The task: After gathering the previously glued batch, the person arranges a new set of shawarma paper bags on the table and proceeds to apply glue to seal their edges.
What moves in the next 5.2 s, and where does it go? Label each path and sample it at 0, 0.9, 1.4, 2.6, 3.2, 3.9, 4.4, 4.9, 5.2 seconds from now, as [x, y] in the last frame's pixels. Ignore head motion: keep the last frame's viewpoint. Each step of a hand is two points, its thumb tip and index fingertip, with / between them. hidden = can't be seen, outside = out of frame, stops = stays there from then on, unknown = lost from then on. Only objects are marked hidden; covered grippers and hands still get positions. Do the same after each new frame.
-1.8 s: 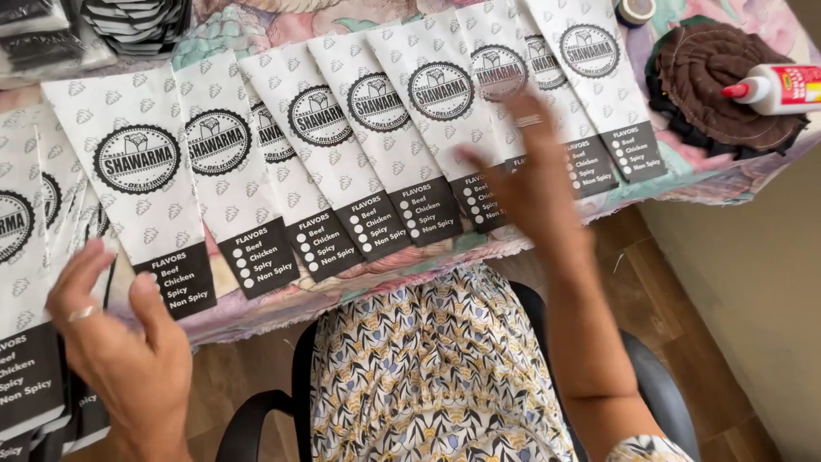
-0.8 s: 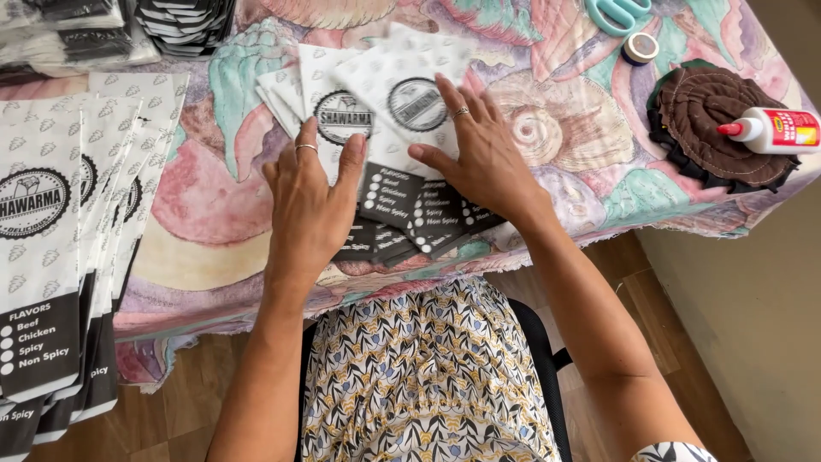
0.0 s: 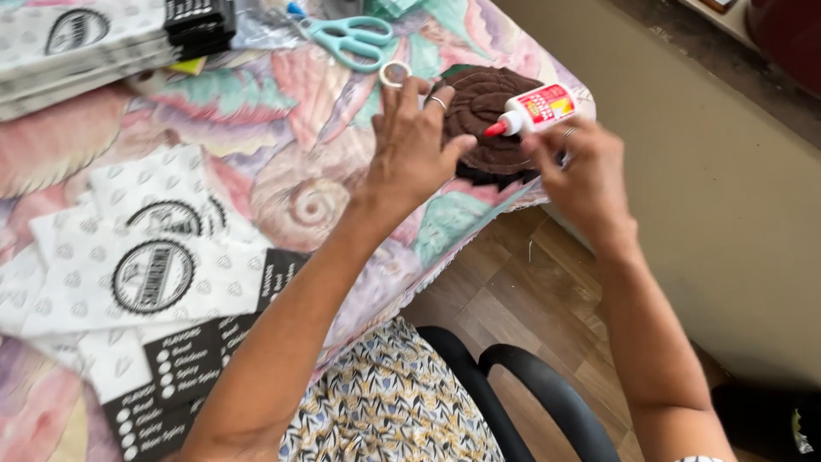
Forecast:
batch of shawarma paper bags: [154, 289] [154, 289] [154, 289] [154, 289] [154, 289] [154, 289] [165, 287] [196, 288] [196, 282]
round brown cloth pad: [488, 122] [492, 121] [494, 125] [496, 130] [491, 131] [399, 211] [245, 346] stops
left hand: [475, 141]/[447, 87] [447, 152]/[443, 139] [440, 127]/[433, 130] [529, 166]/[473, 137] [482, 156]/[480, 156] [421, 193]/[374, 198] outside outside/[30, 370] [61, 413]/[63, 370]
right hand: [526, 140]/[526, 138] [526, 159]/[517, 131] [531, 165]/[528, 144] [527, 155]/[537, 152] [515, 167]/[513, 155] unknown

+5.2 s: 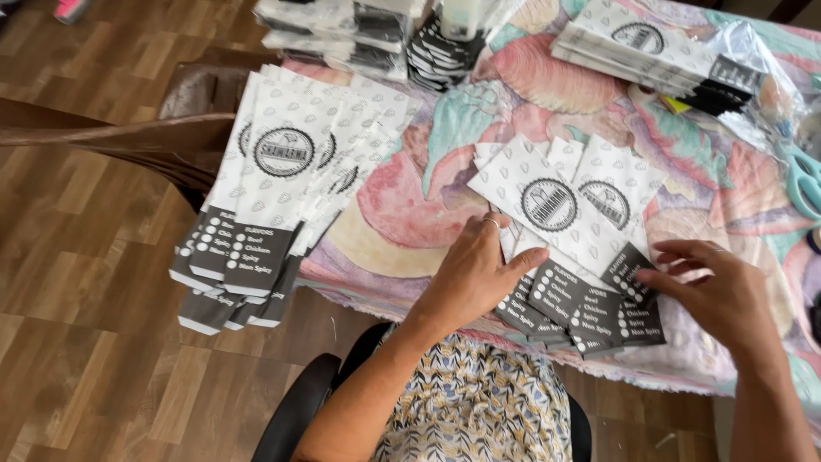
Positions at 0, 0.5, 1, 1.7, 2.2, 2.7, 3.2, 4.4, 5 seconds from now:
batch of shawarma paper bags: [571, 237] [591, 232] [581, 239] [535, 231] [555, 187] [537, 236] [526, 242] [574, 329] [531, 231]
left hand: [543, 258]/[506, 224] [566, 295]/[529, 257] [578, 287]/[532, 245] [565, 286]/[518, 245] [556, 252]/[511, 230] [556, 258]/[521, 225] [574, 264]/[550, 227] [488, 193]/[477, 186] [428, 164]/[464, 170]
right hand: [642, 278]/[657, 248] [689, 276]/[698, 268] [607, 248]/[655, 251] [549, 259]/[590, 244] [626, 260]/[636, 209] [650, 312]/[672, 235] [634, 291]/[686, 237] [695, 283]/[699, 278] [636, 220]/[656, 184]

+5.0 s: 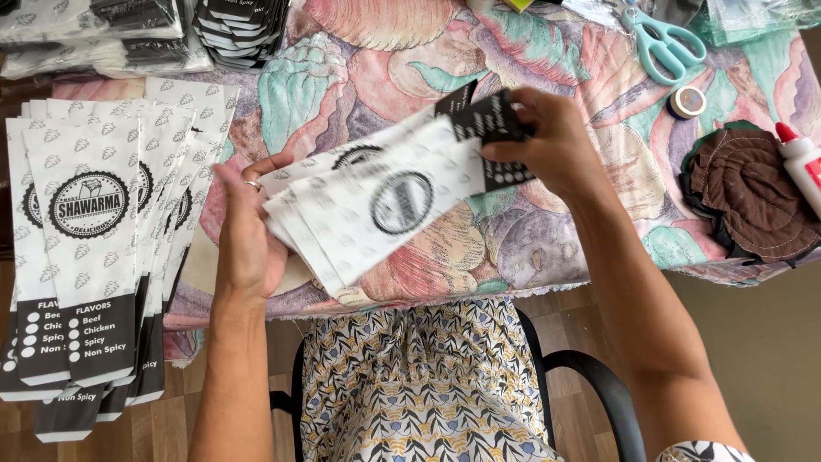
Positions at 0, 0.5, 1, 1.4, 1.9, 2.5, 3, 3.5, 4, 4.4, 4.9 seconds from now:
batch of shawarma paper bags: [398, 193] [391, 176] [408, 167] [401, 169] [408, 176] [398, 183] [402, 193] [409, 195] [410, 193] [405, 195] [401, 195]
left hand: [219, 176]/[290, 157] [327, 222]/[263, 139] [345, 197]/[279, 133] [353, 208]/[292, 134] [342, 216]/[294, 145] [345, 206]/[298, 142] [348, 210]/[303, 156] [353, 214]/[309, 157] [351, 215]/[312, 162] [351, 214]/[311, 155] [352, 213]/[314, 155]
right hand: [487, 150]/[499, 104] [482, 142]/[497, 70] [540, 126]/[550, 113] [541, 141]/[548, 125] [530, 159]/[527, 142] [538, 161]/[524, 108] [531, 160]/[530, 136] [543, 164]/[537, 158] [544, 174]/[541, 155] [542, 179]/[541, 159] [555, 150]/[543, 146]

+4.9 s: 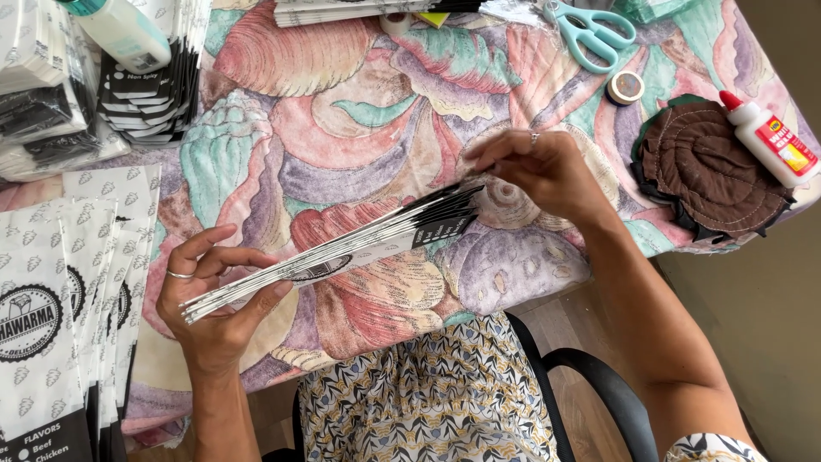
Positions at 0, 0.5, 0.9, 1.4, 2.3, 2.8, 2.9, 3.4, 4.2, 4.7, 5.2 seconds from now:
batch of shawarma paper bags: [336, 250] [337, 250] [339, 243] [337, 244] [334, 244] [333, 246] [333, 246] [335, 245] [332, 241] [345, 254] [347, 269]
left hand: [287, 281]/[233, 232] [289, 280]/[236, 231] [286, 281]/[233, 232] [288, 278]/[236, 230] [288, 276]/[238, 230] [289, 277]/[238, 230] [289, 278]/[238, 231] [291, 279]/[238, 232] [289, 275]/[240, 232] [301, 287]/[258, 240] [300, 288]/[267, 256]
right hand: [488, 172]/[474, 172] [477, 199]/[473, 188] [466, 194]/[470, 174] [478, 181]/[474, 173] [482, 204]/[480, 201] [476, 218]/[484, 196] [474, 216]/[479, 199] [484, 212]/[482, 196] [482, 191]/[470, 177] [467, 240]/[460, 170] [480, 236]/[478, 222]

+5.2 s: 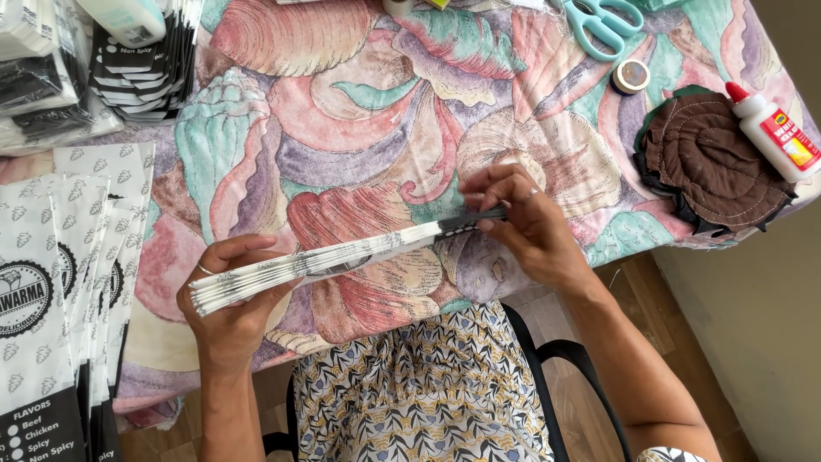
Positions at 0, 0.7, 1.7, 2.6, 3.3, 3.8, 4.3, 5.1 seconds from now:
batch of shawarma paper bags: [344, 254] [548, 405] [473, 379] [461, 366] [443, 305] hidden hidden hidden
white and black shawarma paper bag: [24, 326] [24, 326] [24, 326] [24, 326] [24, 326] [14, 331] [205, 245] [367, 174]
white and black shawarma paper bag: hidden hidden hidden hidden hidden hidden [128, 248] [262, 217]
left hand: [296, 272]/[262, 239] [557, 417]/[521, 405] [469, 372]/[457, 375] [456, 383]/[442, 342] [377, 335]/[378, 298] outside [234, 273]/[168, 242] [397, 301]/[394, 280]
right hand: [479, 223]/[478, 210] [543, 406]/[544, 334] [474, 387]/[455, 345] [475, 370]/[465, 351] [515, 306]/[495, 262] unknown

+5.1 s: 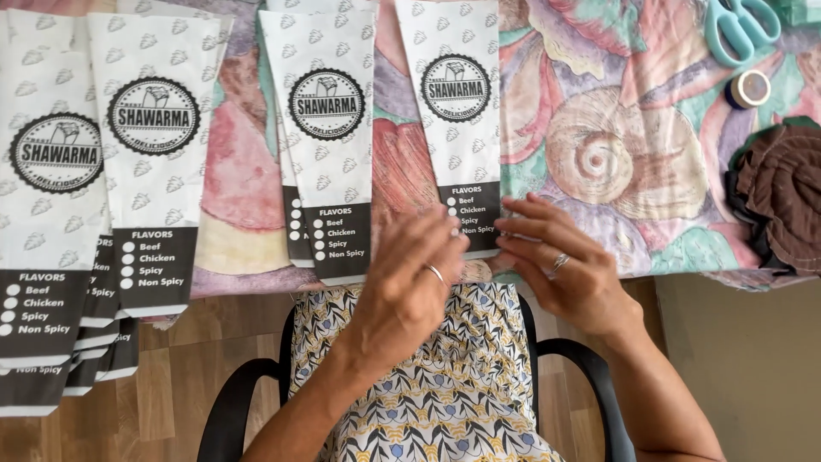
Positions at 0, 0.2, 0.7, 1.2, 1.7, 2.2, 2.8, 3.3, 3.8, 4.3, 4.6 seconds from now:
white and black shawarma paper bag: [458, 118] [468, 131] [479, 133] [473, 135] [522, 134] [608, 124] [608, 124] [608, 124] [665, 131] [709, 143] [692, 146]
white and black shawarma paper bag: [330, 136] [330, 136] [330, 136] [330, 136] [348, 144] [471, 139] [475, 139] [478, 138] [565, 137] [630, 144] [619, 145]
left hand: [453, 259]/[461, 236] [477, 290]/[473, 266] [477, 270]/[475, 266] [463, 260]/[472, 261] [413, 261]/[416, 223] [477, 287]/[474, 261] [479, 274]/[480, 271] [471, 266]/[481, 257] [559, 261]/[581, 233] [614, 266]/[638, 236] [609, 267]/[631, 234]
right hand: [499, 262]/[497, 243] [490, 281]/[493, 259] [496, 266]/[503, 267] [503, 258]/[498, 254] [561, 255]/[553, 236] [511, 288]/[514, 266] [501, 265]/[504, 266] [517, 260]/[514, 258] [660, 251]/[662, 229] [687, 259]/[695, 242] [674, 259]/[679, 242]

